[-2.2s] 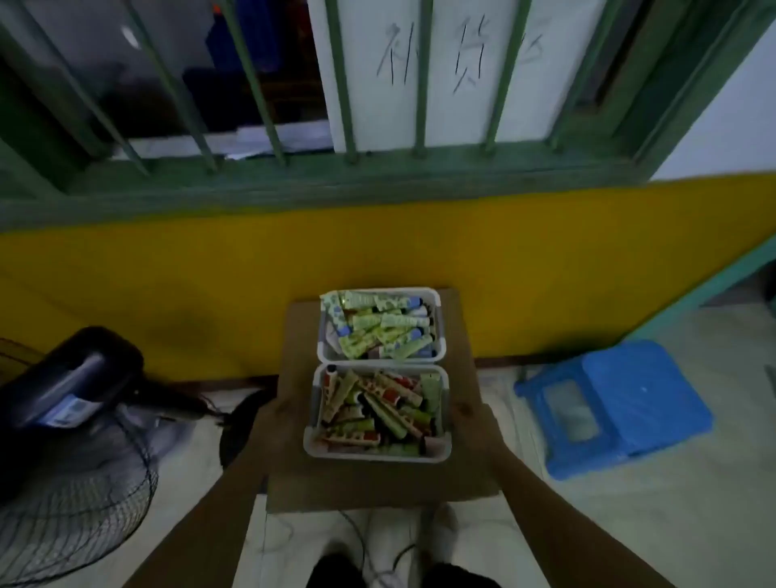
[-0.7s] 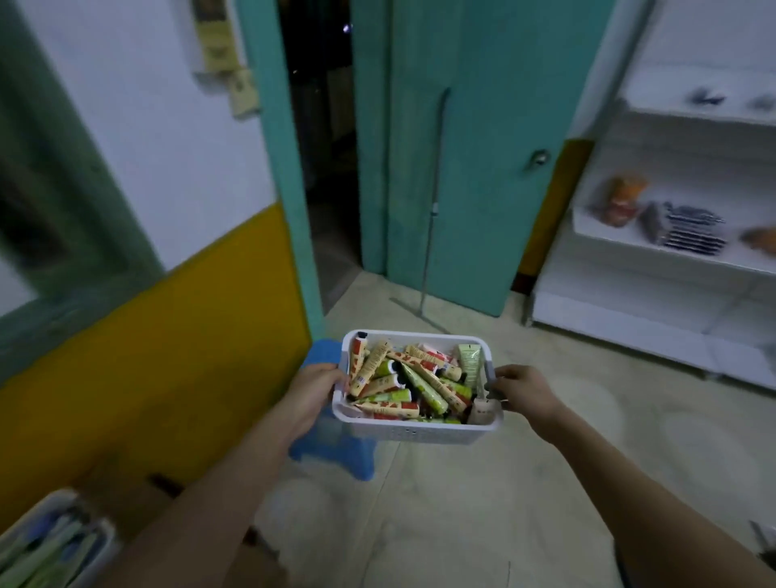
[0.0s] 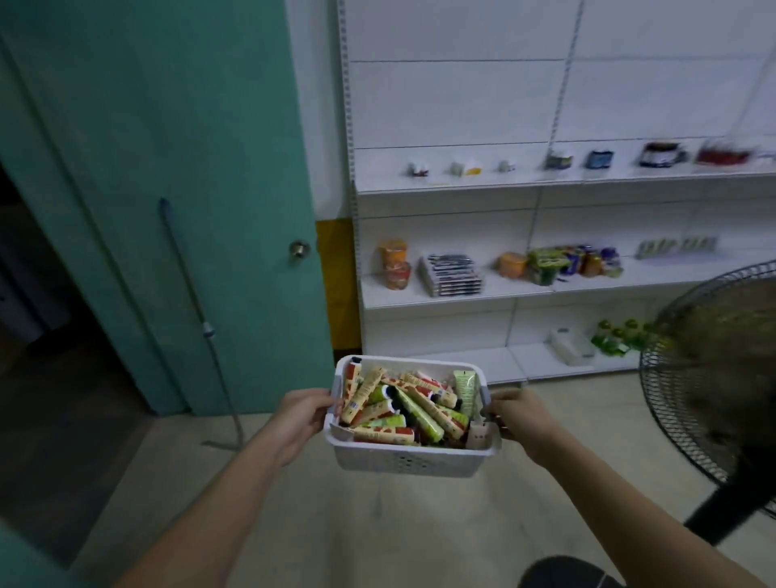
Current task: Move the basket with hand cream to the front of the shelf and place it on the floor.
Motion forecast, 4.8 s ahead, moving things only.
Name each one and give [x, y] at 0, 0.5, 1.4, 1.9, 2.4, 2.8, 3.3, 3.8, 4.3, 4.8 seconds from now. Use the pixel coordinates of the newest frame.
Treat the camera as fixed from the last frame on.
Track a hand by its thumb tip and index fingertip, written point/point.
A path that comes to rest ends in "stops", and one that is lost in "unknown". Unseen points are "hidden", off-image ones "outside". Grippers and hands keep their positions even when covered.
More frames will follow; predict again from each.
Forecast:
white basket of red and green hand cream tubes: [411, 415] [464, 316] [582, 267] [644, 283] [694, 302] [707, 340] [681, 389] stops
left hand: [337, 407]/[344, 401] [420, 302]/[425, 299] [550, 252]/[554, 254] [614, 271]/[617, 272] [666, 290]/[669, 290] [682, 326]/[682, 330] [661, 377]/[665, 377] [674, 367]/[669, 371] [733, 284]/[726, 291] [675, 235]/[665, 241]
right hand: [490, 418]/[480, 415] [518, 327]/[514, 323] [622, 285]/[616, 281] [680, 299]/[676, 296] [723, 323]/[724, 317] [734, 360]/[731, 356] [698, 407]/[696, 404] [700, 390]/[700, 399] [745, 295]/[745, 306] [701, 232]/[693, 236]

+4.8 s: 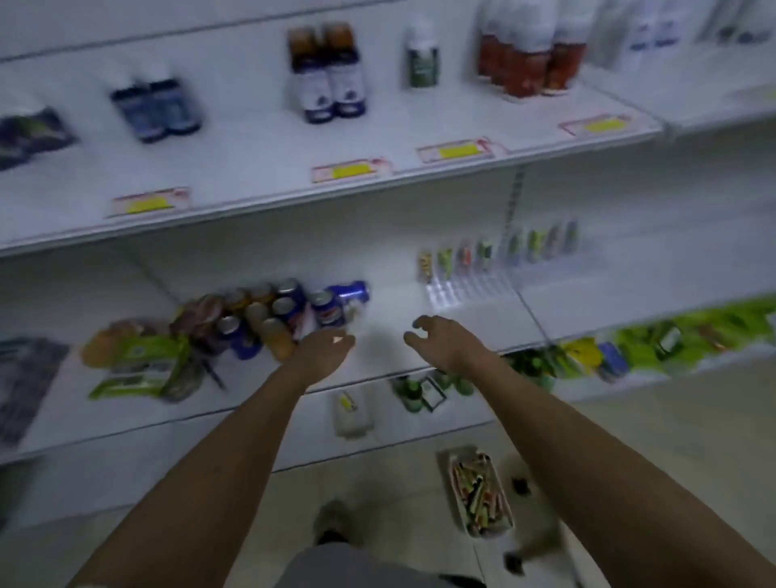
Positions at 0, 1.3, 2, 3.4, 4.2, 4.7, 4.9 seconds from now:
right hand: [404, 333]/[414, 322] outside unknown

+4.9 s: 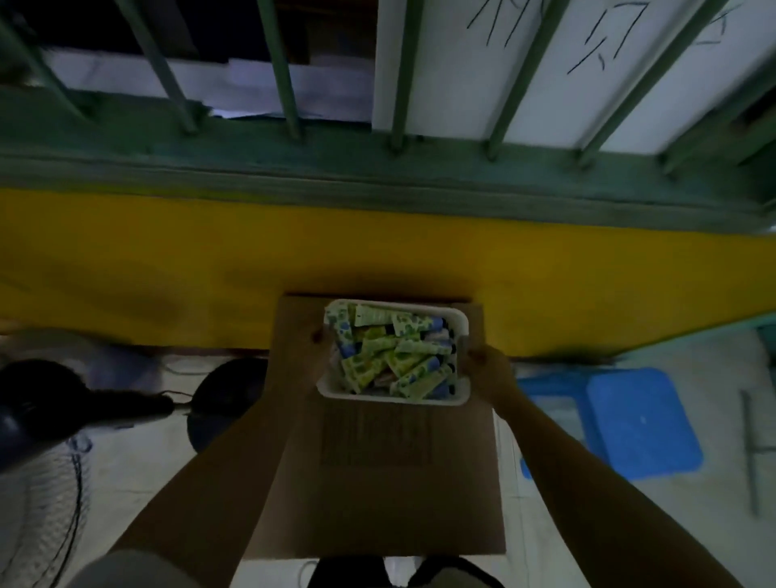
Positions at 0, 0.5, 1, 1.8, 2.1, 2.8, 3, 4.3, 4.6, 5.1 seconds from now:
white basket of green and blue hand cream tubes: [393, 352] [437, 371] outside hidden hidden hidden hidden hidden hidden hidden
left hand: [330, 326]/[322, 351] [377, 337]/[379, 342] [731, 484]/[718, 482] unknown
right hand: [471, 364]/[472, 373] [515, 399]/[515, 417] outside unknown

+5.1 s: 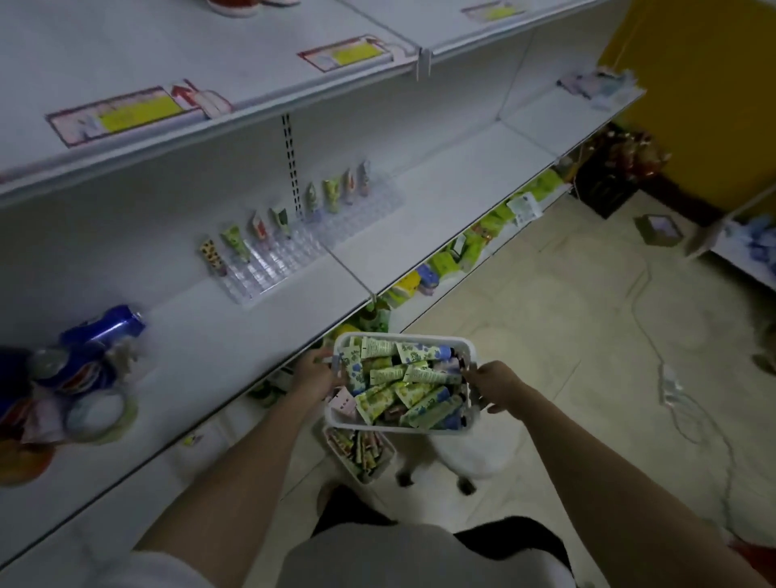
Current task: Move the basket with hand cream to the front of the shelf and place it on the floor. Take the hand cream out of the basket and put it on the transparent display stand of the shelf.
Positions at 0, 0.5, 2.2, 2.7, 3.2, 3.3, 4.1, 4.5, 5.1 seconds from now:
white basket of red and green hand cream tubes: [359, 451] [359, 451] [359, 451] [359, 451] [367, 428] [369, 424] [378, 412] stops
white basket of green and blue hand cream tubes: [401, 384] [406, 347] [403, 392] [396, 399] [398, 395] [401, 393] [406, 386] stops
strawberry-print hand cream tube: hidden hidden hidden hidden hidden hidden hidden [370, 415] [356, 389]
strawberry-print hand cream tube: hidden hidden hidden [392, 393] [392, 393] [392, 393] [392, 393] [370, 392] [396, 384]
left hand: [343, 380]/[335, 355] [365, 351]/[356, 346] [382, 389]/[377, 384] unknown
right hand: [466, 367]/[473, 393] [447, 312]/[463, 323] [431, 388]/[431, 391] unknown

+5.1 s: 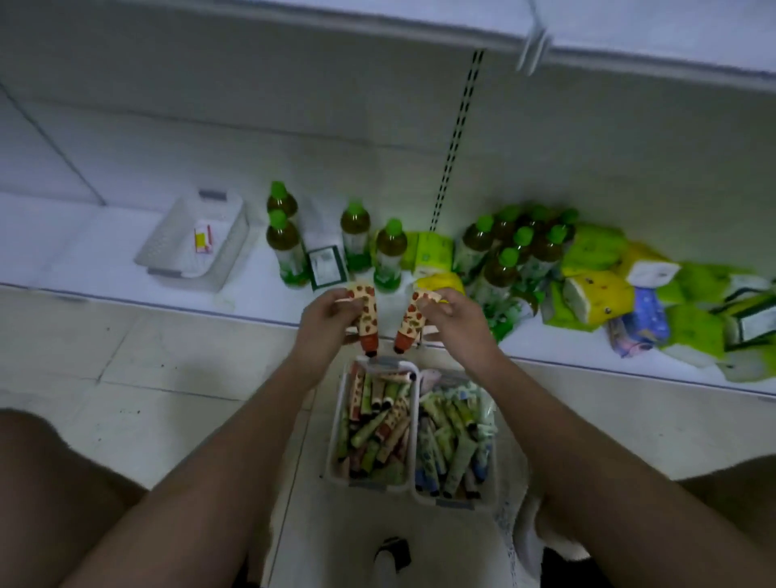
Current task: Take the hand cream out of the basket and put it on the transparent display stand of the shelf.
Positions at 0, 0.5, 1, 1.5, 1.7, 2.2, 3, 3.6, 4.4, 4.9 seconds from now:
strawberry-print hand cream tube: [365, 318] [309, 115] outside outside outside outside outside outside outside outside
strawberry-print hand cream tube: [413, 320] [513, 140] outside outside outside outside outside stops
left hand: [360, 303]/[360, 300] [284, 47]/[286, 45] outside outside outside outside outside outside outside outside
right hand: [419, 297]/[426, 310] [507, 90]/[503, 86] outside outside outside outside outside outside outside outside

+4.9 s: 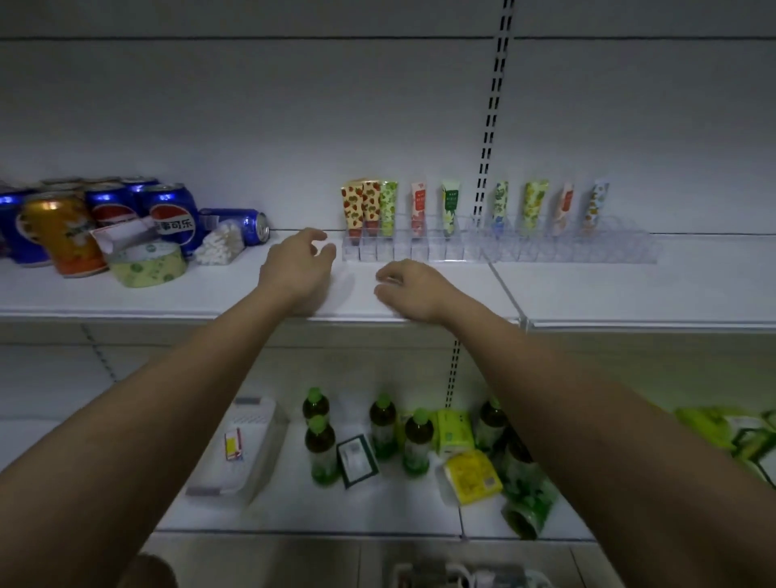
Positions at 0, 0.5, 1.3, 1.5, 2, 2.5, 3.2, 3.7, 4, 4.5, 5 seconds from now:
white basket of red and green hand cream tubes: [429, 577] [429, 577] outside outside outside outside outside outside outside hidden hidden
white basket of green and blue hand cream tubes: [512, 580] [512, 580] outside outside outside outside outside outside outside hidden hidden
strawberry-print hand cream tube: hidden outside outside outside outside outside outside [380, 459] [357, 373] [338, 244] [320, 203]
strawberry-print hand cream tube: hidden [434, 582] [434, 582] [434, 582] [434, 582] [404, 571] [418, 560] [423, 470] [420, 407] [406, 267] [384, 200]
left hand: [330, 242]/[325, 234] [376, 445]/[388, 443] outside outside outside outside outside [391, 484]/[387, 464] [361, 393]/[364, 378] [342, 245]/[341, 235] [326, 202]/[297, 173]
right hand: [377, 284]/[379, 275] [439, 454]/[437, 468] outside outside outside [420, 577]/[413, 549] [426, 574]/[425, 576] [415, 514]/[417, 475] [410, 401]/[412, 407] [396, 257]/[405, 243] [387, 176]/[386, 170]

